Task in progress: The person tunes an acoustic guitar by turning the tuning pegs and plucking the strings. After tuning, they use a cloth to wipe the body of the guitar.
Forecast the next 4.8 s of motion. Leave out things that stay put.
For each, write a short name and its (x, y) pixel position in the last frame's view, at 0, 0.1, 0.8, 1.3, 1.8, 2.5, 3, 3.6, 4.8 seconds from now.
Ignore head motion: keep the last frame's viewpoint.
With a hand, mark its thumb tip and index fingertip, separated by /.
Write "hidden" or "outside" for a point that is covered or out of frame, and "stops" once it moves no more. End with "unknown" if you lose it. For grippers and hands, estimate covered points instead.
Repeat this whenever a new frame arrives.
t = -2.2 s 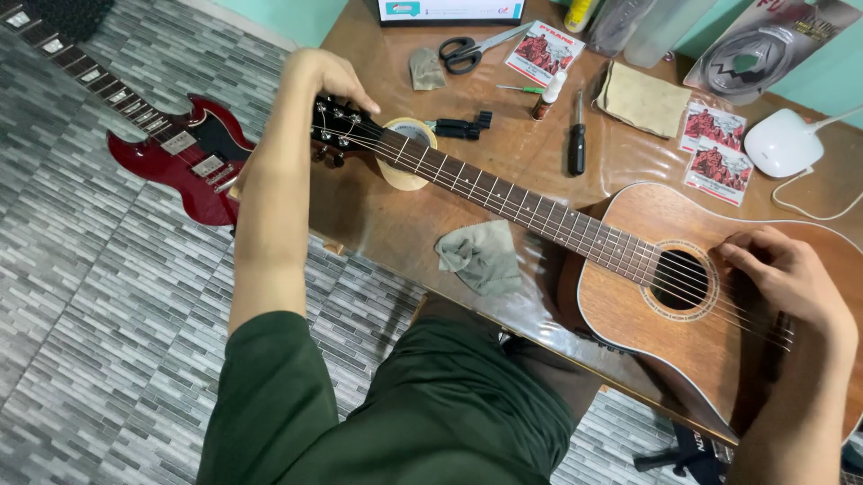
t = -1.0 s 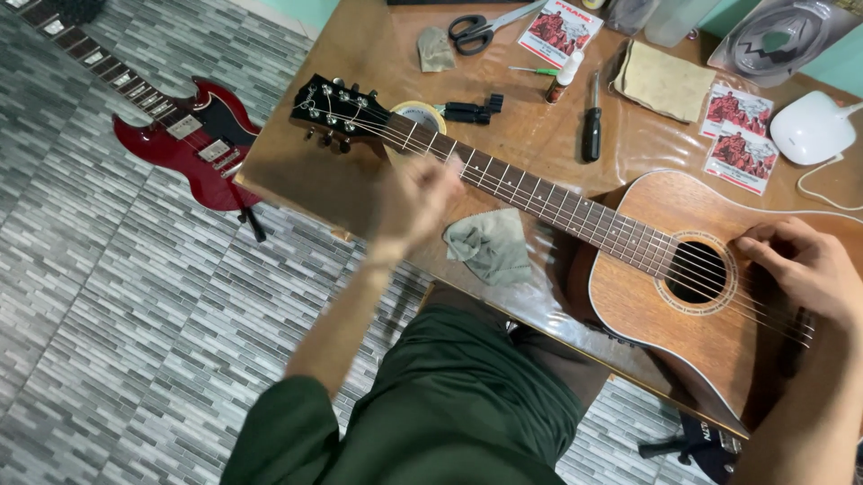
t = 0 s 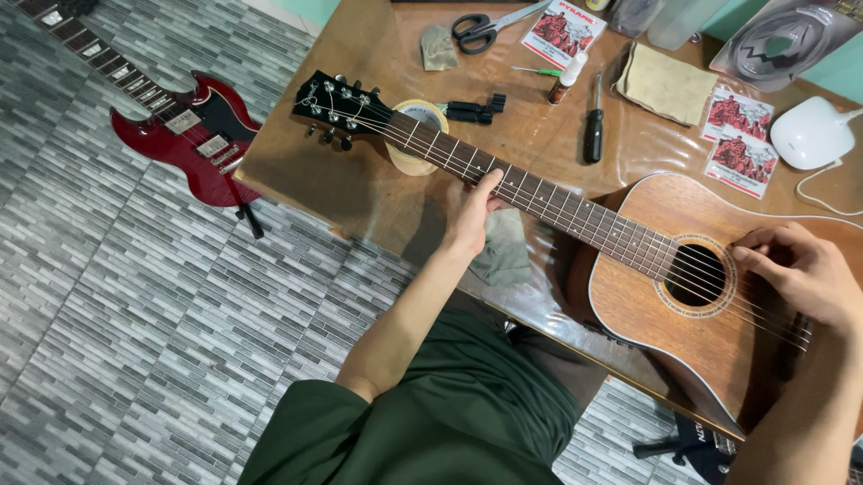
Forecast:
left hand: (499, 174)/(482, 168) (498, 173)/(483, 167) (499, 166)/(480, 168) (500, 170)/(497, 172) (500, 169)/(499, 171) (501, 166)/(486, 153) (504, 169)/(475, 173) (504, 171)/(483, 170) (501, 171)/(495, 166)
right hand: (735, 254)/(739, 251) (736, 254)/(740, 251) (724, 272)/(737, 254) (725, 272)/(739, 256) (726, 269)/(739, 254) (717, 270)/(723, 257) (734, 261)/(738, 256) (728, 268)/(736, 251) (741, 251)/(744, 251)

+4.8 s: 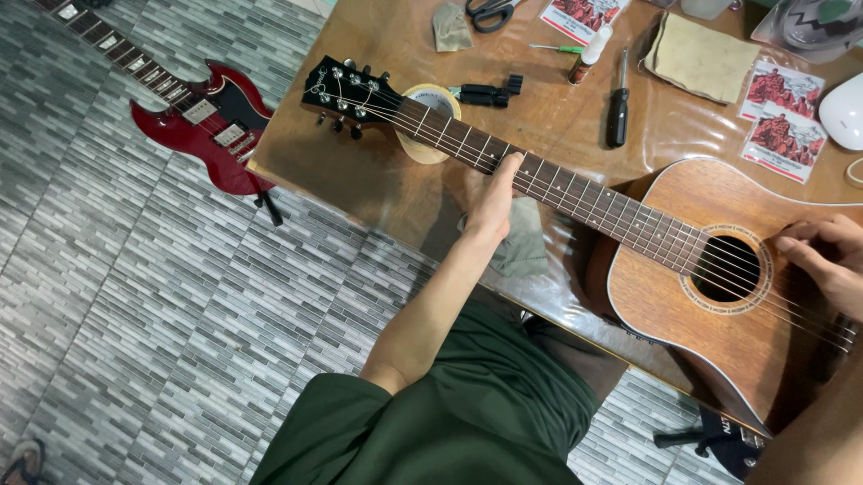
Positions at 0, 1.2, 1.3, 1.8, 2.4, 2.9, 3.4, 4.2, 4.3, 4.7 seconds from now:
left hand: (518, 156)/(512, 152) (517, 162)/(511, 201) (474, 161)/(474, 174) (390, 71)/(385, 71) (410, 40)/(375, 54) (504, 155)/(505, 159) (502, 152)/(482, 159) (402, 87)/(358, 71) (398, 84)/(362, 73) (401, 82)/(373, 69)
right hand: (781, 239)/(784, 239) (767, 258)/(783, 237) (785, 238)/(787, 234) (779, 239)/(781, 246) (777, 240)/(780, 241) (762, 270)/(774, 245) (788, 245)/(782, 243) (789, 241)/(790, 246) (786, 241)/(786, 245) (782, 242)/(783, 241)

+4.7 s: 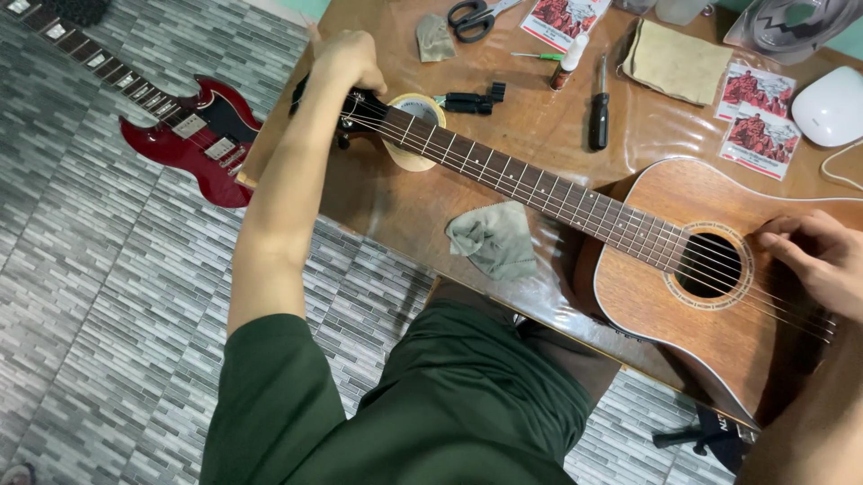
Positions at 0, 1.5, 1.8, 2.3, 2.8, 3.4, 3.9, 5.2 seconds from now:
left hand: (388, 92)/(360, 80) (484, 153)/(487, 146) (484, 152)/(491, 148) (351, 52)/(342, 47) (387, 95)/(361, 90) (475, 165)/(482, 185) (486, 150)/(486, 147) (372, 86)/(372, 87)
right hand: (763, 236)/(764, 236) (752, 260)/(763, 243) (769, 241)/(768, 237) (769, 236)/(769, 234) (765, 238)/(764, 232) (748, 264)/(758, 240) (746, 266)/(754, 241) (763, 239)/(763, 244)

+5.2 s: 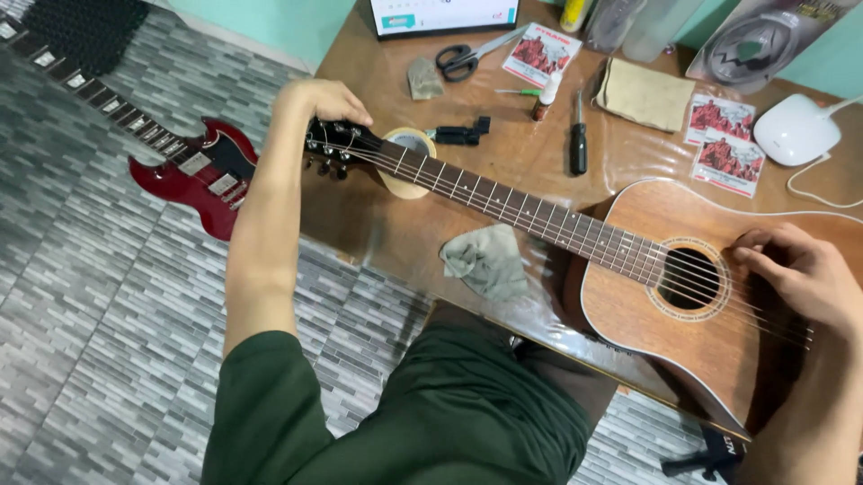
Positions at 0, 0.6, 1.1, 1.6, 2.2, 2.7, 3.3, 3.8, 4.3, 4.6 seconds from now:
left hand: (368, 122)/(369, 122) (383, 83)/(372, 84) (473, 184)/(466, 175) (474, 184)/(477, 177) (385, 127)/(346, 121) (379, 126)/(353, 125) (458, 196)/(461, 203) (473, 182)/(462, 178) (475, 183)/(479, 177) (463, 195)/(470, 233)
right hand: (738, 252)/(739, 257) (729, 264)/(736, 262) (725, 282)/(733, 256) (746, 253)/(741, 259) (745, 251)/(739, 257) (743, 253)/(737, 257) (727, 281)/(735, 258) (729, 284)/(737, 258) (753, 252)/(746, 254) (732, 276)/(744, 259)

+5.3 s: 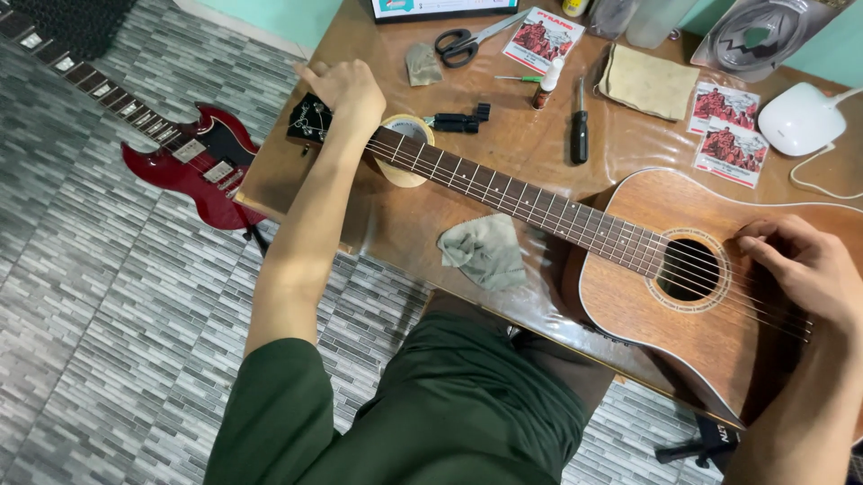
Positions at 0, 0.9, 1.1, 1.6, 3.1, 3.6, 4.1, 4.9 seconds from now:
left hand: (370, 113)/(356, 99) (453, 180)/(444, 188) (475, 167)/(469, 164) (477, 171)/(475, 164) (364, 106)/(364, 107) (366, 114)/(363, 112) (347, 57)/(343, 55) (472, 175)/(466, 175)
right hand: (746, 243)/(745, 244) (731, 276)/(741, 249) (729, 275)/(742, 251) (729, 274)/(742, 252) (744, 249)/(743, 246) (742, 246)/(740, 242) (727, 276)/(740, 254) (755, 254)/(748, 253)

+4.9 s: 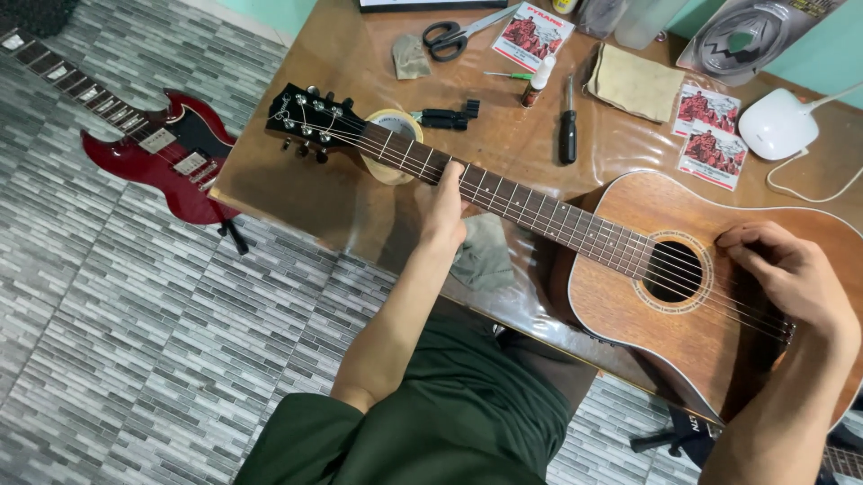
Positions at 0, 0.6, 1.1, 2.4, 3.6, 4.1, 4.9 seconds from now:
left hand: (460, 167)/(453, 166) (358, 122)/(358, 126) (363, 105)/(328, 93) (396, 154)/(414, 186) (436, 181)/(437, 186) (442, 165)/(429, 149) (438, 163)/(422, 151)
right hand: (732, 249)/(726, 248) (726, 246)/(723, 240) (721, 245)/(719, 241) (709, 271)/(721, 246) (716, 266)/(725, 252) (702, 283)/(705, 269) (703, 281)/(708, 269)

